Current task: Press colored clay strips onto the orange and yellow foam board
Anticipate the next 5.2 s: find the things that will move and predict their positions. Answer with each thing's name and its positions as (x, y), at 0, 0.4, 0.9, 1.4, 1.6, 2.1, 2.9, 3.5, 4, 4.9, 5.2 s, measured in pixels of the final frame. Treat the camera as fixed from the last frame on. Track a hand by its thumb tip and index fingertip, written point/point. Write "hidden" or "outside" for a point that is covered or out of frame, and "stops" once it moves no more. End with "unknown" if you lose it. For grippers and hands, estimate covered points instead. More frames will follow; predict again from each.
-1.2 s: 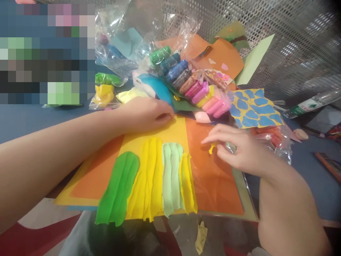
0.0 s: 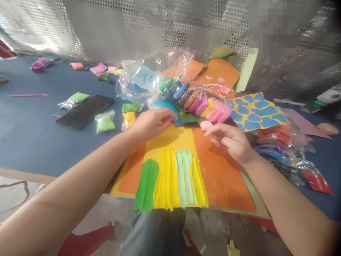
small yellow clay piece: hidden (208, 128) (206, 128) (206, 139) (203, 139) (197, 136) hidden hidden hidden hidden hidden
bag of yellow clay: (128, 119) (128, 119) (128, 119) (128, 119) (122, 117) (178, 134) (185, 141) (183, 146) (179, 147) (183, 151) (182, 159)
left hand: (168, 120)/(175, 120) (147, 96)/(153, 77) (136, 100)/(138, 100) (123, 123)/(140, 118) (116, 114)/(123, 115) (176, 126)/(171, 125) (190, 154)/(176, 135) (192, 161)/(179, 137) (189, 164)/(181, 148) (191, 139)/(186, 144) (194, 150)/(186, 156)
right hand: (215, 142)/(207, 139) (205, 130)/(203, 125) (207, 128)/(202, 125) (200, 142)/(199, 143) (199, 142)/(196, 141) (202, 138)/(194, 133) (195, 146)/(190, 145) (198, 150)/(187, 150) (194, 148)/(188, 147) (194, 149)/(196, 159) (191, 154)/(201, 166)

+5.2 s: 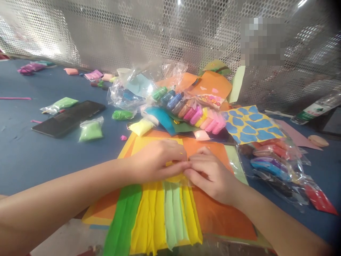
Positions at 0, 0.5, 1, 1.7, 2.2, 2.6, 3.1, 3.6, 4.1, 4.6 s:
bag of yellow clay: (175, 175) (179, 178) (174, 170) (167, 190) hidden hidden hidden hidden hidden hidden
bag of teal clay: (167, 97) (167, 97) (167, 97) (167, 97) (167, 97) (167, 97) (167, 97) (167, 97) (166, 99) (177, 85)
left hand: (188, 165)/(180, 171) (191, 170)/(181, 174) (192, 184)/(183, 182) (190, 173)/(180, 183) (161, 119)/(169, 112) (131, 99)/(137, 88) (156, 127)/(155, 111) (149, 119)/(154, 109) (149, 120)/(153, 112) (148, 120)/(154, 112)
right hand: (186, 169)/(196, 184) (185, 178)/(189, 189) (184, 186)/(194, 198) (183, 186)/(199, 196) (206, 144)/(205, 160) (207, 140)/(205, 154) (205, 156)/(203, 166) (186, 96)/(175, 96) (174, 92)/(170, 93) (187, 76)/(185, 77)

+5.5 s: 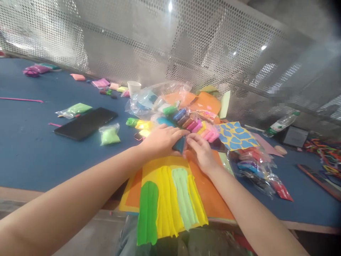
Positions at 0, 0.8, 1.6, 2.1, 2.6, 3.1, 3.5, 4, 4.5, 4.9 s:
bag of teal clay: (180, 144) (178, 143) (177, 142) (176, 143) (177, 145) (185, 140) (184, 140) (186, 138) (190, 139) (187, 138)
left hand: (185, 155)/(188, 134) (188, 159)/(183, 137) (187, 162)/(187, 135) (185, 162)/(185, 135) (185, 163)/(189, 136) (184, 149)/(174, 150) (181, 150)/(174, 151) (181, 142)/(173, 148) (184, 147)/(177, 154) (183, 141)/(175, 146)
right hand: (187, 140)/(186, 144) (186, 145)/(185, 152) (187, 145)/(185, 145) (186, 143)/(184, 145) (183, 146)/(186, 155) (186, 148)/(190, 155) (185, 148)/(189, 154) (182, 144)/(185, 152) (189, 146)/(195, 156) (192, 144)/(197, 154)

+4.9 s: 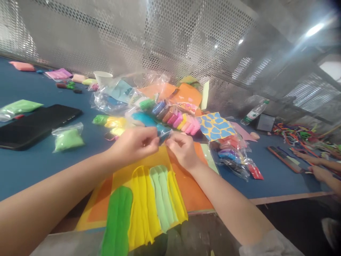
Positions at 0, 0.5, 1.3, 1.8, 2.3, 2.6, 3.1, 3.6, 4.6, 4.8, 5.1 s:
bag of teal clay: (163, 134) (155, 140) (153, 132) (145, 129) (149, 133) (152, 137) (149, 134) (151, 137) (153, 140) (153, 140) (150, 137)
small teal clay piece: hidden hidden (165, 144) (176, 132) (164, 140) (167, 141) (173, 145) hidden hidden hidden hidden
left hand: (157, 139)/(148, 145) (157, 142)/(153, 135) (144, 132)/(142, 131) (145, 136)/(138, 129) (147, 138)/(144, 130) (152, 142)/(148, 135) (148, 140)/(145, 135) (152, 143)/(148, 137) (153, 145)/(149, 140) (152, 146)/(149, 140) (151, 143)/(147, 139)
right hand: (168, 141)/(174, 151) (161, 142)/(159, 140) (164, 150)/(165, 150) (177, 127)/(178, 125) (157, 144)/(159, 136) (157, 141)/(162, 138) (161, 144)/(155, 140) (166, 137)/(163, 138) (164, 136)/(164, 138) (165, 141)/(163, 141) (166, 146)/(155, 140)

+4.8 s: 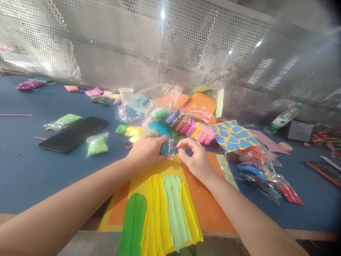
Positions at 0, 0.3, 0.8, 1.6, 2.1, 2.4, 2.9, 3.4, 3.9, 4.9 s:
bag of teal clay: (167, 148) (164, 145) (166, 147) (166, 149) (167, 154) (169, 152) (166, 157) (169, 155) (168, 158) (168, 138)
left hand: (166, 154)/(163, 148) (165, 151)/(162, 147) (168, 152)/(164, 148) (167, 152)/(164, 148) (165, 152)/(166, 150) (172, 158)/(169, 153) (176, 154)/(176, 166) (171, 140)/(167, 149) (173, 143)/(170, 152) (169, 148)/(169, 133)
right hand: (179, 150)/(177, 149) (180, 155)/(170, 148) (175, 153)/(173, 149) (175, 156)/(168, 153) (174, 166)/(163, 162) (175, 164)/(167, 159) (175, 153)/(172, 151) (179, 145)/(180, 151) (176, 149)/(177, 154) (181, 141)/(180, 142)

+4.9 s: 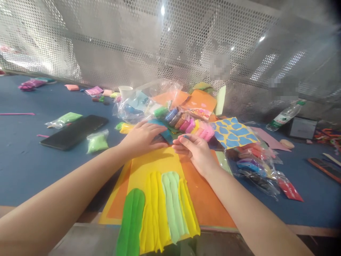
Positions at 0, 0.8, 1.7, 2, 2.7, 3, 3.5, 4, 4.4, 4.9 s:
left hand: (168, 145)/(168, 130) (172, 145)/(174, 143) (171, 146)/(184, 138) (173, 144)/(182, 139) (172, 135)/(179, 131) (175, 137)/(182, 132) (175, 136)/(177, 138) (175, 136)/(173, 139) (176, 140)/(174, 133) (173, 144)/(183, 138)
right hand: (179, 137)/(178, 138) (175, 142)/(168, 145) (176, 142)/(169, 142) (175, 143)/(169, 144) (188, 132)/(172, 134) (187, 132)/(168, 135) (188, 136)/(184, 133) (178, 142)/(176, 136) (179, 141)/(174, 136) (177, 140)/(172, 151)

